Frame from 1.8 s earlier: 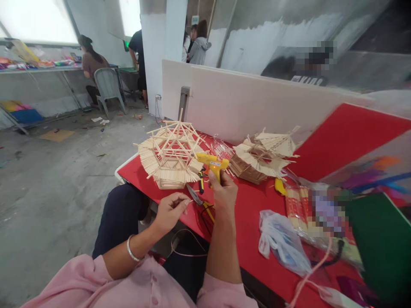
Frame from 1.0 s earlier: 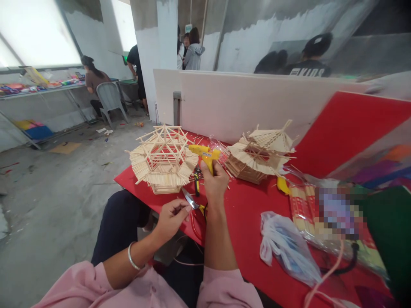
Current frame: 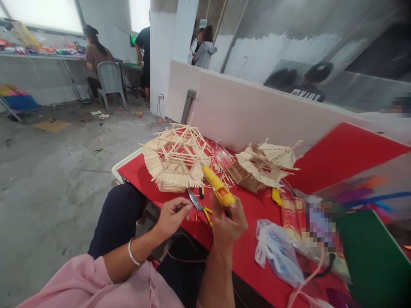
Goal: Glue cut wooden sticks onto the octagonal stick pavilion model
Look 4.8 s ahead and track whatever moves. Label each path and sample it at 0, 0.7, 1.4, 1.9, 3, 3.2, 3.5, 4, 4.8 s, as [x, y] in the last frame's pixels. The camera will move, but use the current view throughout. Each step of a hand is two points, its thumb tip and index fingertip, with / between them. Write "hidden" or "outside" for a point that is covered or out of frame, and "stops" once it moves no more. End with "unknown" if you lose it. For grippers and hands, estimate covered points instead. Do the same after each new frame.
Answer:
yellow hot glue gun: [219, 187] [219, 175] [190, 178] [196, 177] [176, 184] [179, 186] [192, 184] [186, 185] [190, 187]
short wooden stick: [191, 204] [185, 202] [177, 193] [177, 195] [172, 194] [172, 195] [176, 198] stops
left hand: [195, 205]/[192, 210] [187, 200]/[186, 205] [180, 195]/[180, 195] [180, 196]/[180, 199] [174, 196]/[175, 198] [174, 199]/[174, 199] [178, 199]/[177, 201] stops
right hand: [212, 196]/[218, 195] [212, 183]/[218, 184] [191, 188]/[195, 178] [195, 189]/[201, 179] [185, 194]/[183, 183] [188, 195]/[185, 184] [198, 193]/[200, 183] [195, 196]/[194, 185] [196, 198]/[198, 187]

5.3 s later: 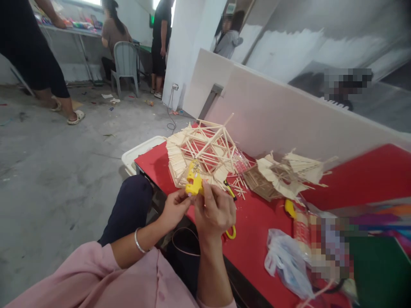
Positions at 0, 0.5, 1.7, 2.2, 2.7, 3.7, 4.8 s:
yellow hot glue gun: [194, 181] [203, 182] [219, 181] [279, 216] [276, 231] [256, 231] [256, 231]
short wooden stick: [191, 197] [184, 191] [176, 180] [179, 182] [201, 196] hidden hidden
left hand: [199, 196]/[192, 202] [185, 192]/[185, 193] [178, 186]/[178, 176] [181, 187]/[180, 183] [204, 199]/[203, 197] [180, 179]/[177, 179] unknown
right hand: [204, 191]/[202, 180] [214, 196]/[214, 185] [214, 186]/[221, 185] [261, 225]/[256, 222] [279, 242]/[271, 245] [192, 191]/[199, 183] [189, 192]/[199, 183]

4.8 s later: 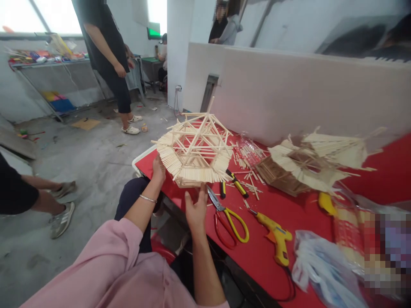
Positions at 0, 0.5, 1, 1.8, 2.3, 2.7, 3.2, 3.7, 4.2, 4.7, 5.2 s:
thin wooden stick: hidden hidden hidden hidden hidden hidden hidden hidden hidden [248, 188] [263, 185]

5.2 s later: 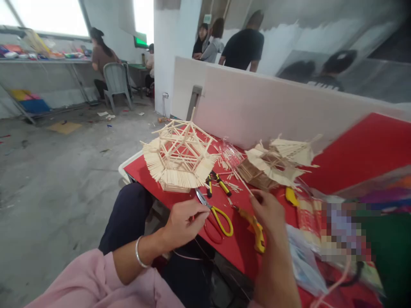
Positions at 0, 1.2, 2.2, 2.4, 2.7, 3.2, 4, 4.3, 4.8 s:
black and yellow pliers: [215, 183] [215, 183] [215, 183] [215, 183] [215, 183] [215, 183] [215, 183] [215, 183] [253, 191]
thin wooden stick: [243, 183] [195, 155] [194, 154] [194, 154] [195, 153] [198, 157] [202, 225] [202, 210] [216, 202]
left hand: [207, 211]/[212, 213] [184, 147]/[187, 157] [182, 145]/[185, 159] [182, 145]/[185, 158] [183, 146]/[184, 158] [189, 160]/[188, 175] [200, 224]/[202, 230] [201, 211]/[204, 217] [218, 201]/[219, 210]
right hand: [248, 194]/[246, 193] [205, 157]/[204, 154] [206, 156]/[204, 154] [206, 155]/[203, 153] [206, 155]/[203, 154] [212, 157]/[208, 158] [211, 220]/[204, 215] [205, 190]/[217, 179] [244, 211]/[234, 202]

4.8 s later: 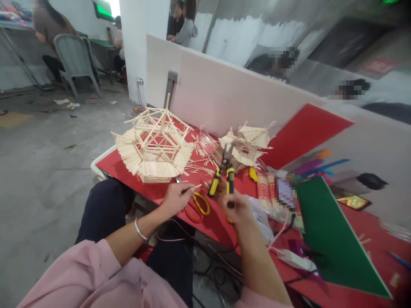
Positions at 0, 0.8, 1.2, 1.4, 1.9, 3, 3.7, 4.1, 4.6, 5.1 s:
black and yellow pliers: [224, 174] [232, 191] [234, 191] [235, 192] [233, 193] [225, 188] [200, 165] stops
scissors with red and yellow handles: [195, 200] [195, 200] [195, 200] [195, 200] [195, 200] [195, 200] [195, 200] [190, 195] [195, 200] [202, 207]
thin wooden stick: [195, 187] [221, 173] [222, 174] [223, 175] [223, 176] [210, 172] [203, 182] [186, 188] [175, 191] [185, 186]
left hand: [196, 187]/[197, 194] [220, 175]/[221, 183] [221, 175]/[221, 183] [224, 176]/[220, 185] [226, 180]/[223, 184] [212, 173]/[209, 178] [206, 181]/[204, 185] [191, 189]/[190, 189] [179, 193]/[178, 192] [186, 190]/[188, 187]
right hand: [218, 192]/[210, 186] [238, 209]/[231, 185] [239, 209]/[230, 188] [240, 210]/[231, 190] [240, 210]/[231, 191] [230, 207]/[219, 200] [201, 172]/[206, 164] [197, 210]/[190, 197] [195, 205]/[199, 195] [196, 212]/[198, 196]

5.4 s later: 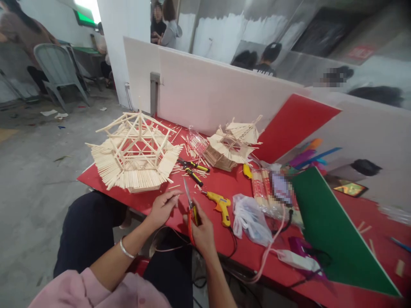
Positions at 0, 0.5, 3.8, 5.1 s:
scissors with red and yellow handles: [191, 208] [185, 212] [189, 207] [194, 224]
right hand: [185, 215]/[192, 199] [183, 218]/[186, 203] [186, 212]/[193, 197] [188, 231]/[191, 213]

